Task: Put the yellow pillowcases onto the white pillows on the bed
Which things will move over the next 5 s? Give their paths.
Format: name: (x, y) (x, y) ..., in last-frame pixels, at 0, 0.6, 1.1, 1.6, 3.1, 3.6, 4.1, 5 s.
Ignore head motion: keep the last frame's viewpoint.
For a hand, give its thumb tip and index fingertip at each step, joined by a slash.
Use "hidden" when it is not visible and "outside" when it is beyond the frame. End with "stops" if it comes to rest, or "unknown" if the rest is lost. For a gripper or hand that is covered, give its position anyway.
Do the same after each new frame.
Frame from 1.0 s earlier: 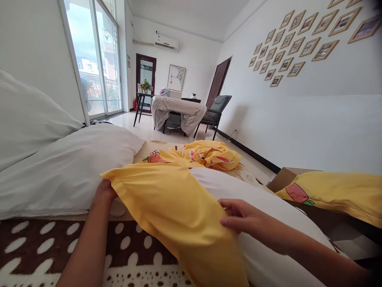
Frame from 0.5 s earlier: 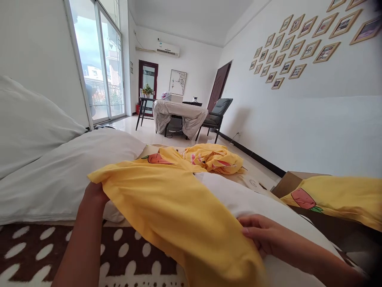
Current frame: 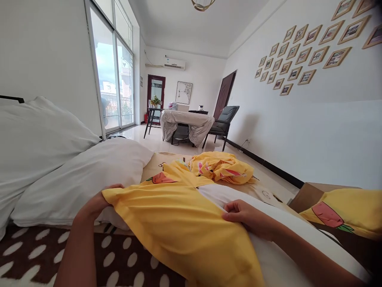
yellow carrot-print pillowcase: (182, 223) (183, 225) (177, 219) (174, 218) (179, 201) (180, 204) (181, 211) (241, 258)
white pillow: (278, 239) (278, 239) (253, 230) hidden (332, 263) (313, 259) (348, 273) hidden
left hand: (123, 194)/(123, 191) (155, 191)/(149, 197) (147, 184)/(147, 189) (149, 180)/(150, 187) (112, 177)/(103, 180) (125, 169)/(133, 165) (139, 186)/(143, 182) (119, 203)/(130, 216)
right hand: (221, 216)/(228, 219) (220, 230)/(227, 231) (227, 191)/(230, 188) unknown

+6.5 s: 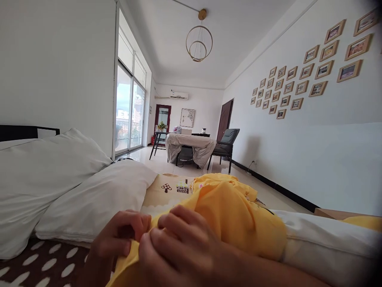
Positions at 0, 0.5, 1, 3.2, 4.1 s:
yellow carrot-print pillowcase: (221, 219) (217, 220) (181, 218) (179, 214) (184, 190)
white pillow: (319, 247) (311, 244) (290, 233) (273, 229) (249, 231)
left hand: (137, 249)/(135, 251) (143, 219)/(141, 228) unknown
right hand: (149, 245)/(147, 255) (147, 249)/(146, 256) (182, 172)/(184, 179) (166, 175)/(168, 181) (195, 151)/(196, 158)

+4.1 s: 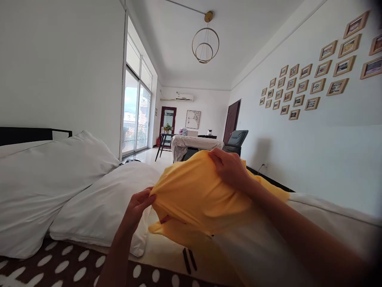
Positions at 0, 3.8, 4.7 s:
yellow carrot-print pillowcase: (200, 195) (197, 221) (198, 224)
white pillow: (281, 247) (285, 260) (283, 261)
left hand: (159, 195)/(161, 195) (160, 206)/(157, 199) (158, 205)/(159, 200)
right hand: (210, 154)/(211, 162) (187, 183)/(191, 192) (187, 193)/(186, 200)

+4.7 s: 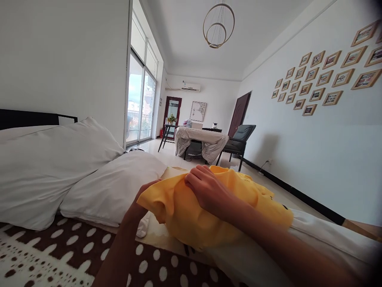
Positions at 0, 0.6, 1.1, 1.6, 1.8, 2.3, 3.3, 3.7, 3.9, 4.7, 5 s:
yellow carrot-print pillowcase: (200, 214) (200, 205) (195, 213) (196, 205) (200, 205) (198, 212) (199, 215) (189, 218) (191, 215) (191, 218) (194, 207)
white pillow: (286, 255) (280, 251) (283, 247) (270, 241) (271, 241) (274, 235) (276, 237) (275, 224) (267, 224) (275, 228) (267, 232)
left hand: (160, 193)/(162, 188) (161, 190)/(157, 187) (157, 183)/(156, 179) (155, 186)/(153, 186) (159, 185)/(157, 184) (159, 184)/(157, 183) (164, 194)/(161, 191) (148, 193)/(148, 192) (157, 184)/(156, 187) (157, 186)/(156, 190) (165, 206)/(169, 199)
right hand: (191, 183)/(189, 190) (205, 172)/(203, 180) (182, 182)/(186, 182) (195, 171)/(206, 178) (194, 172)/(204, 173) (165, 173)/(169, 179) (172, 172)/(174, 177) (177, 169)/(180, 176) (180, 161)/(185, 169) (179, 167)/(194, 178) (195, 154)/(210, 165)

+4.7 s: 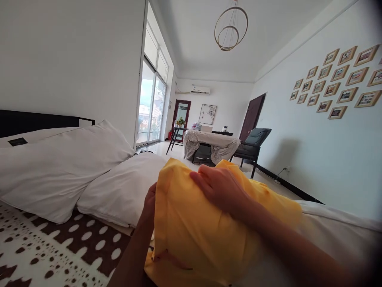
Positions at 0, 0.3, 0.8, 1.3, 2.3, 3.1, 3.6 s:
yellow carrot-print pillowcase: (206, 227) (209, 216) (210, 218) (210, 227) (212, 222) (213, 187) (194, 193)
white pillow: (310, 251) (298, 253) (294, 247) (310, 250) outside outside outside
left hand: (170, 190)/(168, 194) (177, 212)/(181, 204) (182, 199)/(185, 200) (163, 186)/(168, 185) (181, 170)/(174, 176) (177, 132)/(174, 131) unknown
right hand: (193, 172)/(208, 184) (209, 159)/(226, 171) (209, 166)/(223, 176) (196, 178)/(196, 182) (253, 198)/(236, 193) (337, 182)/(316, 191) (265, 188)/(262, 176)

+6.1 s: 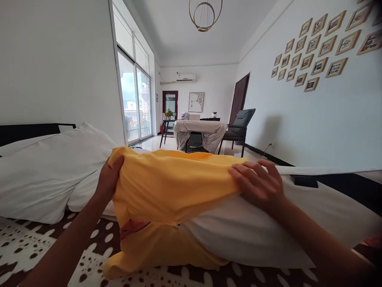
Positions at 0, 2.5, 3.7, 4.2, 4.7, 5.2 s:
yellow carrot-print pillowcase: (167, 195) (168, 195) (161, 214) (154, 209) (168, 217) (165, 219)
white pillow: (263, 227) (257, 224) (253, 224) (269, 216) (264, 225) (260, 233)
right hand: (238, 176)/(228, 174) (236, 169)/(232, 167) (244, 268)/(222, 237) (220, 220)/(216, 219) (228, 236)/(225, 239) (227, 274)/(218, 261)

